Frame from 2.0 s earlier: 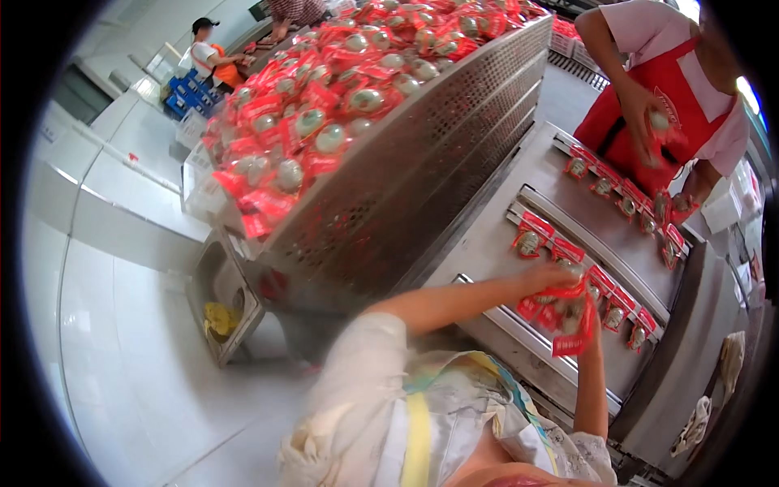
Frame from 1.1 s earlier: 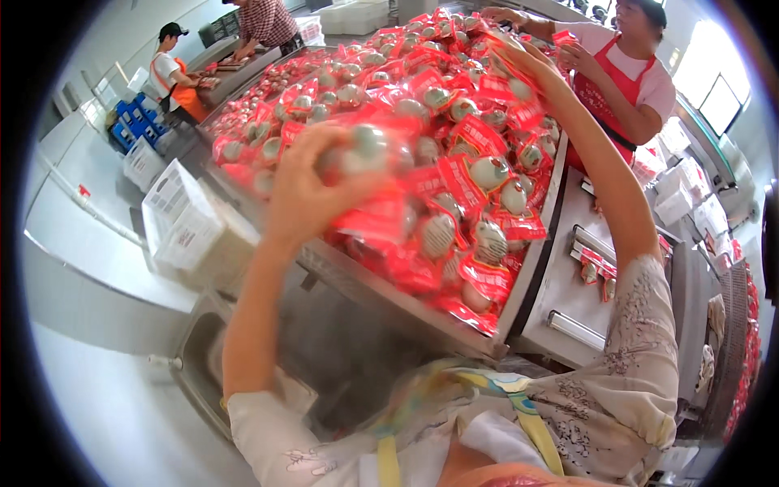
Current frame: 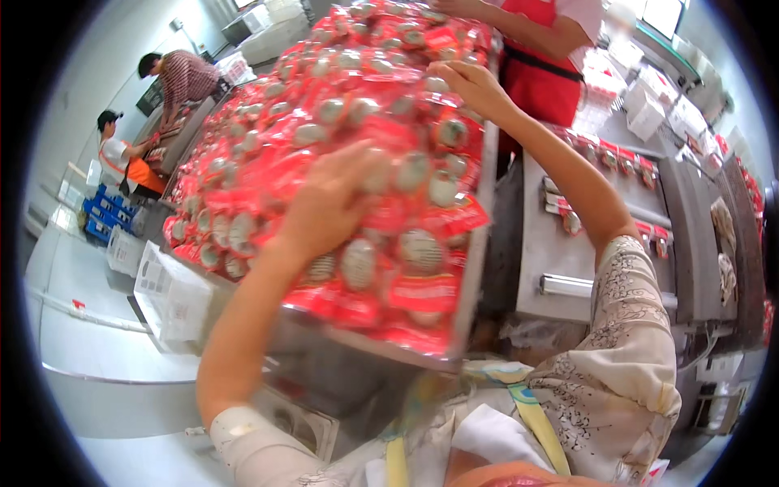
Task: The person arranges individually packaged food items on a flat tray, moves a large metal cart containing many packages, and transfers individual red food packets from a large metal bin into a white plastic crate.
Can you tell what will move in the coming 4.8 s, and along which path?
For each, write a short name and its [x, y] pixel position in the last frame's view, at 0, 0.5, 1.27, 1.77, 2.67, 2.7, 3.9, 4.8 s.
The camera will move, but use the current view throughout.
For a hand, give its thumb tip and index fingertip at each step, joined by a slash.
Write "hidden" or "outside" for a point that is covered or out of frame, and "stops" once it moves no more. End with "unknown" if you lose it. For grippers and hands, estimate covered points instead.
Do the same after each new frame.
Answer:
bunch of red egg packets: [567, 217] [567, 217] [582, 211] [596, 242] [452, 113] [431, 117] [386, 239] [390, 239]
bunch of red egg packets: [652, 241] [653, 242] [630, 232] [628, 233] [538, 72] [525, 57] [381, 30] outside
left hand: [372, 194]/[374, 150] [512, 111]/[507, 86] [604, 226]/[593, 200] [610, 257]/[608, 219] [534, 152]/[472, 79] [513, 146]/[440, 73] [426, 207]/[327, 139] [425, 207]/[324, 148]
right hand: [440, 74]/[434, 73] [644, 241]/[658, 233] [620, 240]/[636, 229] [633, 239]/[633, 228] [563, 80]/[539, 70] [547, 62]/[525, 53] [370, 29]/[376, 21] [377, 7]/outside

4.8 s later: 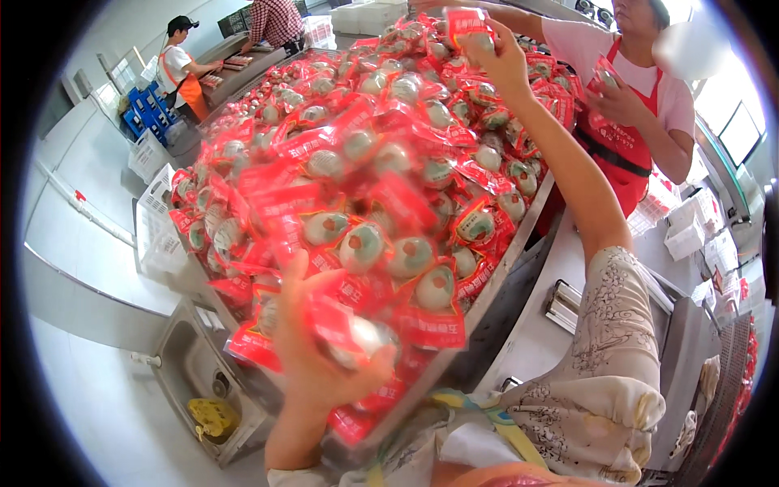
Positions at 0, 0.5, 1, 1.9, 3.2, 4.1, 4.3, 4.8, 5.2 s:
bunch of red egg packets: [353, 336] [345, 337] [286, 317] [319, 83] hidden hidden hidden hidden hidden
left hand: [385, 345]/[301, 257] [388, 353]/[293, 261] [368, 396]/[243, 281] [388, 372]/[264, 251] [410, 401]/[332, 264] [540, 468]/[568, 442] outside/[541, 486] outside outside
right hand: [457, 50]/[472, 28] [419, 46]/[426, 44] [323, 365]/[265, 293] [326, 77]/[329, 57] [267, 113]/[274, 87] [538, 486]/[534, 480] outside outside outside

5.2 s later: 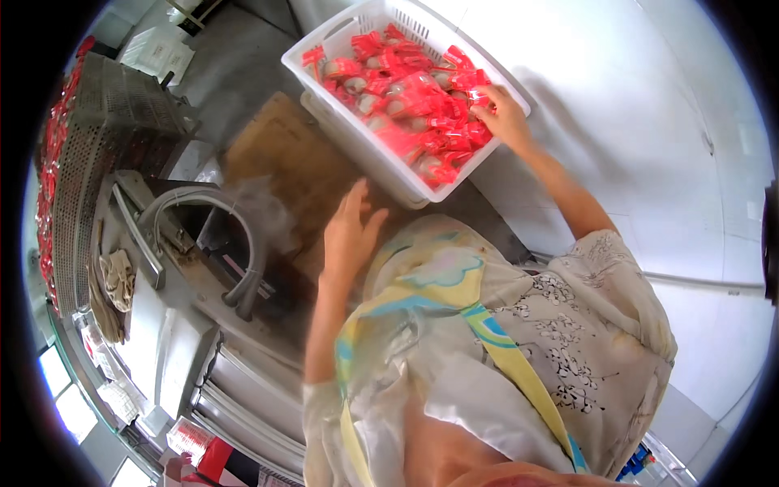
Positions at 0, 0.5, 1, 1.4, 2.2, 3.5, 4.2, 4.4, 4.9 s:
bunch of red egg packets: [416, 97] [416, 97] [402, 110] [398, 109] [371, 94] [230, 265] [251, 441] [255, 443] [264, 449]
left hand: [384, 216]/[362, 185] [384, 170]/[368, 149] [415, 142]/[398, 93] [381, 124]/[383, 108] [349, 90]/[347, 83] [218, 289]/[205, 285] [264, 449]/[256, 450] [267, 445]/[254, 451] [296, 463]/[290, 478]
right hand: [471, 110]/[476, 90] [459, 101]/[438, 78] [450, 120]/[423, 90] [446, 121]/[420, 87] [447, 113]/[425, 92] [275, 150]/[268, 147] [237, 420]/[230, 421] [251, 423]/[237, 427] [224, 424]/[220, 416]

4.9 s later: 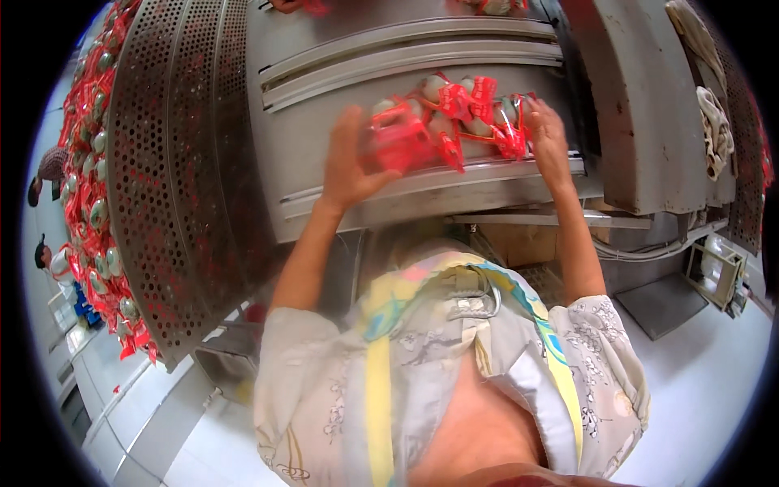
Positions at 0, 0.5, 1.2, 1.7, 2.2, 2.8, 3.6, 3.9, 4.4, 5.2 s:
bunch of red egg packets: [448, 122] [486, 120] stops
red egg packet: hidden [385, 100] [316, 124] [328, 112] [308, 106] [302, 107] stops
red egg packet: hidden hidden hidden hidden [385, 149] [390, 148] [332, 166] [321, 159] [321, 171] [306, 178]
red egg packet: hidden hidden hidden hidden hidden hidden [432, 123] [432, 123] [432, 123] [384, 143]
left hand: [398, 168]/[363, 113] [369, 107]/[367, 95] [292, 123]/[301, 126] [306, 108]/[312, 117] [297, 111]/[297, 114] [412, 161]/[419, 173] [322, 181]/[322, 183] [309, 180]/[301, 175] [307, 186]/[301, 179] [381, 149]/[386, 156]
right hand: [532, 111]/[533, 99] [416, 96]/[407, 82] [332, 108]/[338, 115] [340, 94]/[345, 104] [317, 76]/[326, 69] [401, 148]/[416, 143] [352, 171]/[362, 178] [343, 164]/[356, 160] [347, 177]/[359, 173] [381, 149]/[395, 144]

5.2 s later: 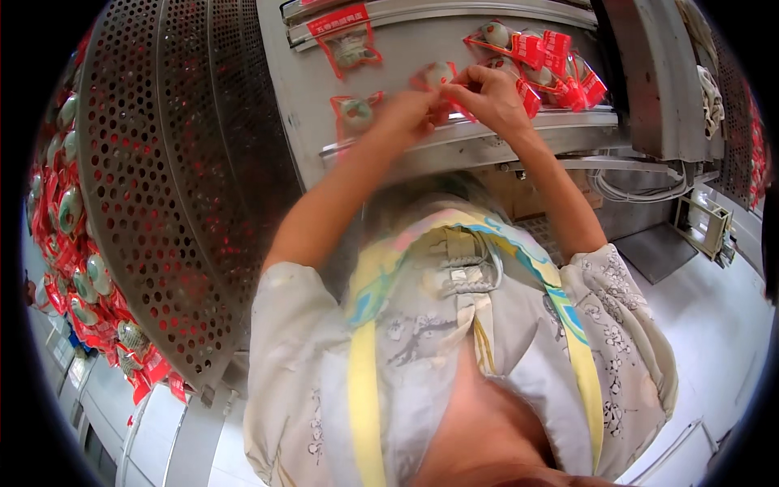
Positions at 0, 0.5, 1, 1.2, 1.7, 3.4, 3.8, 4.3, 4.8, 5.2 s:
red egg packet: [443, 85] [436, 87] [421, 96] stops
red egg packet: hidden [511, 78] [511, 78] [511, 78] [511, 78] [471, 88] [469, 98] [483, 102] stops
red egg packet: hidden hidden hidden hidden [508, 44] [508, 44] [508, 44] [508, 44] [490, 13] [443, 31]
left hand: [438, 92]/[440, 100] [428, 102]/[423, 104] [398, 113]/[388, 92] [395, 108]/[378, 88] [426, 143]/[427, 127] [439, 106]/[429, 79] [436, 103]/[426, 87] [481, 126]/[483, 114] [480, 23]/[474, 17] [427, 28]/[427, 28]
right hand: [451, 89]/[459, 86] [454, 89]/[459, 98] [447, 105]/[458, 103] [446, 106]/[457, 106] [495, 109]/[499, 108] [491, 104]/[495, 100] [487, 103]/[495, 103] [521, 107]/[518, 100] [525, 72]/[530, 56] [460, 23]/[453, 30]

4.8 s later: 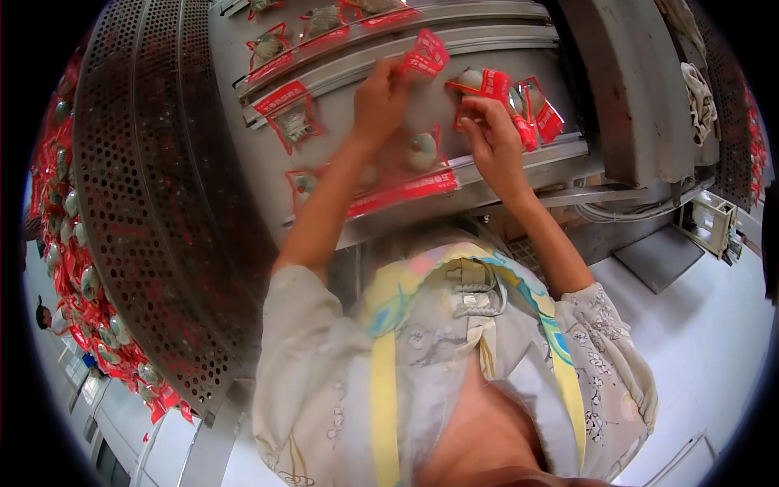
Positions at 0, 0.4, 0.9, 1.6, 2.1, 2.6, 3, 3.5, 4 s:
red egg packet: [420, 63] [378, 92] [370, 104] [342, 87] stops
red egg packet: [482, 84] [482, 84] [482, 84] [482, 84] [498, 86] [429, 76] [421, 94] [409, 77] [407, 72]
left hand: [412, 77]/[406, 71] [360, 92]/[364, 89] [348, 107]/[355, 109] [360, 116]/[361, 92] [486, 94]/[482, 66] [428, 75]/[418, 60] [395, 88]/[398, 103] [405, 87]/[389, 81] [371, 77]/[362, 51]
right hand: [462, 123]/[466, 104] [395, 78]/[392, 85] [382, 84]/[393, 93] [362, 59]/[370, 48] [533, 72]/[527, 65] [436, 66]/[434, 69] [432, 72]/[437, 82] [429, 60]/[427, 70] [426, 40]/[433, 34]

